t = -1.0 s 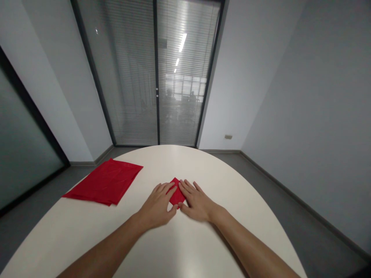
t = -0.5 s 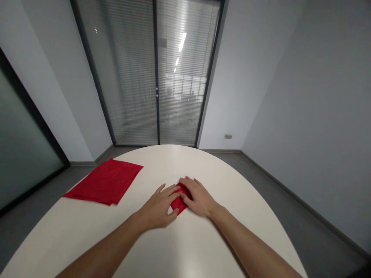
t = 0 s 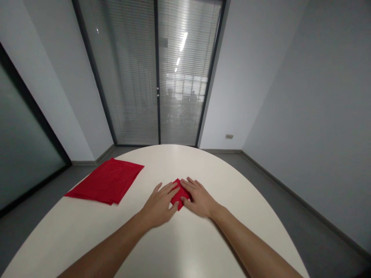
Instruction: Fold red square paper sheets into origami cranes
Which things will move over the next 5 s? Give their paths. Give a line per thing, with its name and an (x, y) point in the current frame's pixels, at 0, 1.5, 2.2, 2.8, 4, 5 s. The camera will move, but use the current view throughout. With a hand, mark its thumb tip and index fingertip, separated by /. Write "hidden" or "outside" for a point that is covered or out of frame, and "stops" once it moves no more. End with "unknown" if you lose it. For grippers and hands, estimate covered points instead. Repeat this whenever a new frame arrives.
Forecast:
left hand: (176, 203)/(182, 189) (176, 197)/(181, 191) (177, 203)/(185, 193) (175, 199)/(178, 187) (172, 197)/(176, 195) (170, 192)/(175, 186)
right hand: (183, 200)/(180, 182) (187, 188)/(182, 184) (184, 198)/(180, 183) (185, 193)/(183, 180) (181, 198)/(179, 195) (185, 192)/(179, 190)

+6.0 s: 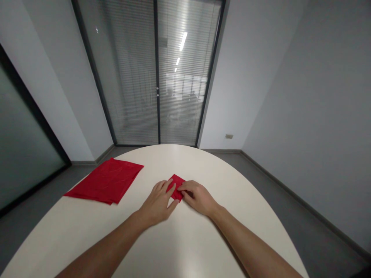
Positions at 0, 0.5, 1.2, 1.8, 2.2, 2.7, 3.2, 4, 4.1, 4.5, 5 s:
left hand: (177, 200)/(178, 186) (173, 195)/(178, 187) (173, 196)/(176, 186) (174, 198)/(179, 189) (174, 199)/(180, 190) (174, 201)/(180, 190) (176, 201)/(181, 193) (178, 203)/(186, 196) (178, 202)/(186, 195) (178, 203)/(186, 200) (177, 206)/(185, 208)
right hand: (184, 193)/(176, 190) (186, 190)/(180, 188) (190, 188)/(183, 182) (190, 190)/(181, 187) (189, 190)/(182, 182) (189, 190)/(182, 182) (188, 189)/(184, 181) (187, 188)/(182, 188) (186, 189)/(180, 187) (186, 191)/(178, 188) (186, 191)/(179, 190)

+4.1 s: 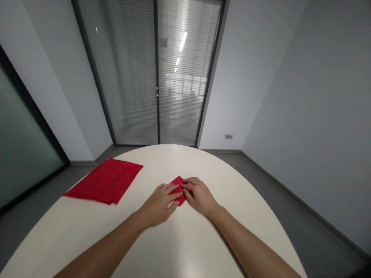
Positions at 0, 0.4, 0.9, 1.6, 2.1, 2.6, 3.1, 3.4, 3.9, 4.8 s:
left hand: (178, 202)/(185, 194) (177, 203)/(185, 199) (177, 205)/(185, 208) (178, 201)/(184, 195) (176, 198)/(179, 195) (175, 200)/(182, 194) (174, 198)/(180, 196) (173, 199)/(180, 192) (174, 200)/(178, 184) (174, 192)/(176, 188)
right hand: (185, 189)/(180, 187) (185, 190)/(177, 188) (185, 191)/(179, 190) (184, 193)/(180, 185) (184, 193)/(178, 190) (187, 191)/(179, 185) (180, 201)/(177, 185) (178, 209)/(176, 185) (178, 209)/(177, 181) (187, 200)/(176, 185)

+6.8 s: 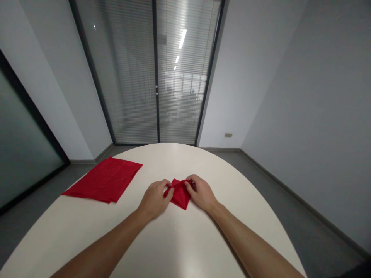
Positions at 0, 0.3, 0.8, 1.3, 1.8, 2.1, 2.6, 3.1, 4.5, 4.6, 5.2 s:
folded red origami paper: (180, 193) (180, 194) (179, 195) (177, 198) (179, 198) (179, 195) (177, 199) (179, 204) (173, 197) (174, 197) (176, 200)
left hand: (172, 188)/(172, 189) (172, 188)/(173, 188) (169, 187)/(170, 189) (167, 188)/(167, 188) (167, 186)/(169, 188) (166, 186)/(170, 184) (172, 184)/(173, 181) (173, 188)/(176, 185) (165, 183)/(163, 175) (165, 183)/(163, 174) (171, 183)/(168, 186)
right hand: (187, 183)/(186, 183) (187, 181)/(186, 183) (185, 186)/(184, 186) (183, 190)/(182, 187) (186, 190)/(182, 182) (187, 186)/(185, 180) (185, 188)/(182, 180) (185, 181)/(182, 170) (177, 198)/(179, 176) (176, 203)/(177, 177) (177, 203)/(174, 178)

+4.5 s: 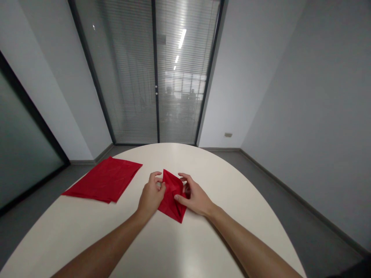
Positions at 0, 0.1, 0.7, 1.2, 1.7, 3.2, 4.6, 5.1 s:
folded red origami paper: (173, 196) (173, 196) (175, 199) (172, 199) (171, 196) (173, 188) (174, 184) (178, 184)
left hand: (164, 183)/(163, 175) (165, 182)/(163, 173) (171, 183)/(168, 185) (166, 180)/(163, 182) (159, 175)/(156, 171) (168, 191)/(167, 180) (170, 192)/(175, 184) (170, 185)/(171, 186)
right hand: (177, 197)/(178, 175) (176, 203)/(176, 177) (177, 203)/(174, 178) (177, 205)/(173, 179) (177, 208)/(171, 183) (174, 207)/(172, 187) (182, 187)/(177, 189) (182, 185)/(181, 182)

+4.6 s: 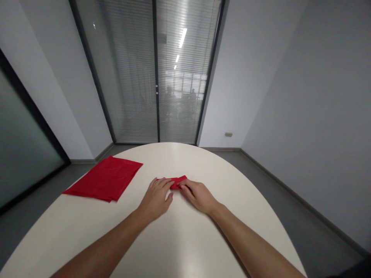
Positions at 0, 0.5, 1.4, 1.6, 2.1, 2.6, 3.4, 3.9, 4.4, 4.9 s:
folded red origami paper: (174, 184) (178, 184) (184, 190) (183, 190) (180, 188) (176, 184) stops
left hand: (171, 192)/(176, 183) (171, 184)/(172, 185) (174, 191)/(179, 185) (173, 194)/(180, 189) (172, 193)/(179, 188) (170, 192)/(175, 183) (172, 191)/(176, 191) (171, 190)/(174, 190) (171, 190)/(177, 186) (171, 190)/(173, 183)
right hand: (182, 187)/(178, 188) (183, 185)/(182, 181) (188, 179)/(187, 177) (189, 180)/(187, 172) (176, 202)/(179, 179) (177, 201)/(175, 184) (180, 194)/(176, 191) (184, 189)/(178, 182) (187, 187)/(180, 187) (182, 194)/(178, 198)

